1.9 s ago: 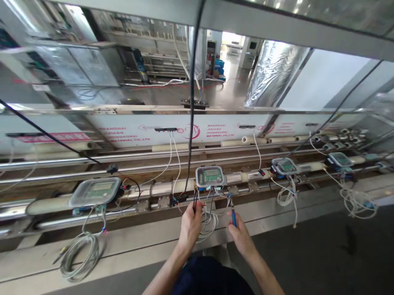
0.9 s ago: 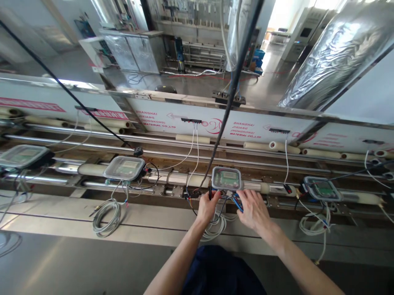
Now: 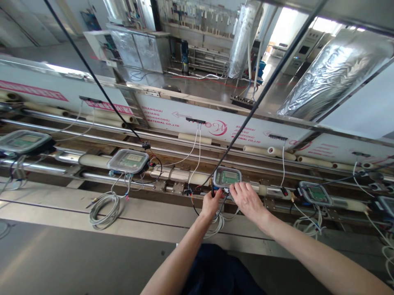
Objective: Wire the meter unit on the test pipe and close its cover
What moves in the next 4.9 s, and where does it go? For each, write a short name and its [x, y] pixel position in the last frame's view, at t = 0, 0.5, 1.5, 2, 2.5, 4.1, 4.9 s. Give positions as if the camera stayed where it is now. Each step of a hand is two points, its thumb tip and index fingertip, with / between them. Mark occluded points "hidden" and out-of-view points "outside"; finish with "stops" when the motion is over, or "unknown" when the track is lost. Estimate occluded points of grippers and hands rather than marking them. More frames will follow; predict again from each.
blue-handled cutting pliers: [230, 193] [229, 193] [243, 192] [241, 192] [247, 198] [232, 202] [231, 212]
black tweezers: [212, 188] [212, 194] [224, 195] [224, 196] hidden hidden [213, 221]
left hand: [222, 189]/[222, 196] [221, 195]/[221, 202] [237, 191]/[233, 196] [236, 191]/[232, 197] unknown
right hand: [238, 193]/[231, 187] [235, 193]/[233, 192] [251, 192]/[245, 186] [247, 191]/[243, 187] [256, 197]/[251, 194] [235, 207]/[236, 202] [229, 216]/[224, 215]

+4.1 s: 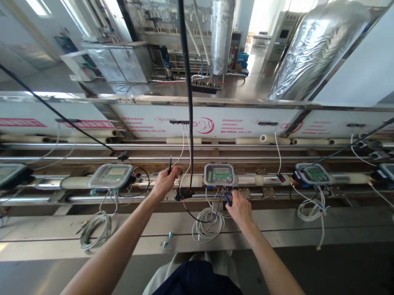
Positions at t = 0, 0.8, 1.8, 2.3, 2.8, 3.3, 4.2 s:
blue-handled cutting pliers: [228, 198] [224, 210] [231, 192] [231, 193] [230, 193] [231, 193] [247, 230]
black tweezers: hidden [207, 223] [203, 166] [201, 165] [201, 165] [202, 166] [224, 227]
right hand: [231, 203]/[232, 198] [222, 215]/[218, 214] [227, 195]/[227, 199] [228, 194]/[228, 197] [226, 195]/[225, 197] [229, 194]/[229, 197] [248, 227]/[255, 233]

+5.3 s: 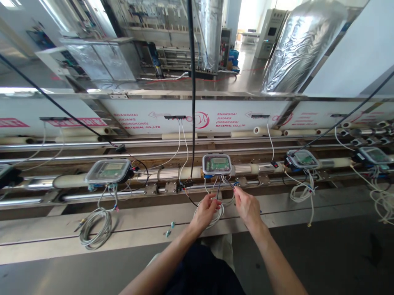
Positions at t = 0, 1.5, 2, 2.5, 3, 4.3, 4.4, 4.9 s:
black tweezers: [235, 188] [230, 179] [235, 177] [235, 175] [237, 172] [239, 174] [242, 176] [264, 196]
meter cover with clear window: [217, 164] [217, 164] [217, 164] [217, 164] [217, 164] [217, 161] [218, 158] [217, 150]
left hand: [217, 200]/[217, 197] [221, 204]/[220, 203] [216, 203]/[216, 204] [220, 208]/[220, 209] [223, 211]/[223, 212] [214, 171]/[217, 163] [215, 167]/[216, 159] [214, 148]/[212, 143]
right hand: [236, 193]/[233, 189] [236, 183]/[235, 188] [240, 182]/[234, 179] [239, 181]/[234, 180] [242, 176]/[238, 179] [243, 176]/[241, 182] [247, 180]/[245, 185] [270, 203]/[267, 206]

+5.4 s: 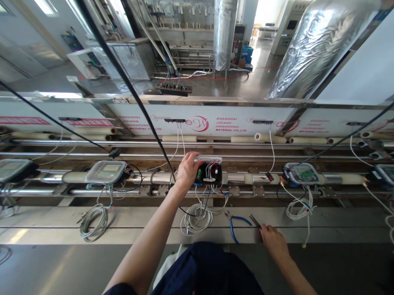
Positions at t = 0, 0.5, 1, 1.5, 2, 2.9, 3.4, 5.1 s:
left hand: [201, 161]/[200, 155] [200, 163]/[199, 157] [194, 168]/[193, 165] [199, 165]/[198, 165] [197, 165]/[198, 168] [199, 168]/[200, 172] [190, 168]/[197, 173] unknown
right hand: [264, 232]/[262, 233] [229, 177]/[228, 167] [212, 159]/[215, 162] [213, 158]/[214, 161] [213, 160]/[214, 161] [212, 160]/[214, 162] [214, 169]/[213, 167] unknown

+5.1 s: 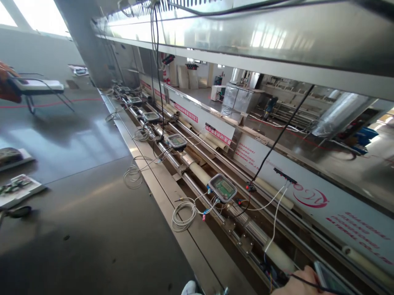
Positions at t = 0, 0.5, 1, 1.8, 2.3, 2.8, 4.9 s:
meter cover with clear window: hidden hidden [341, 290] outside outside outside hidden

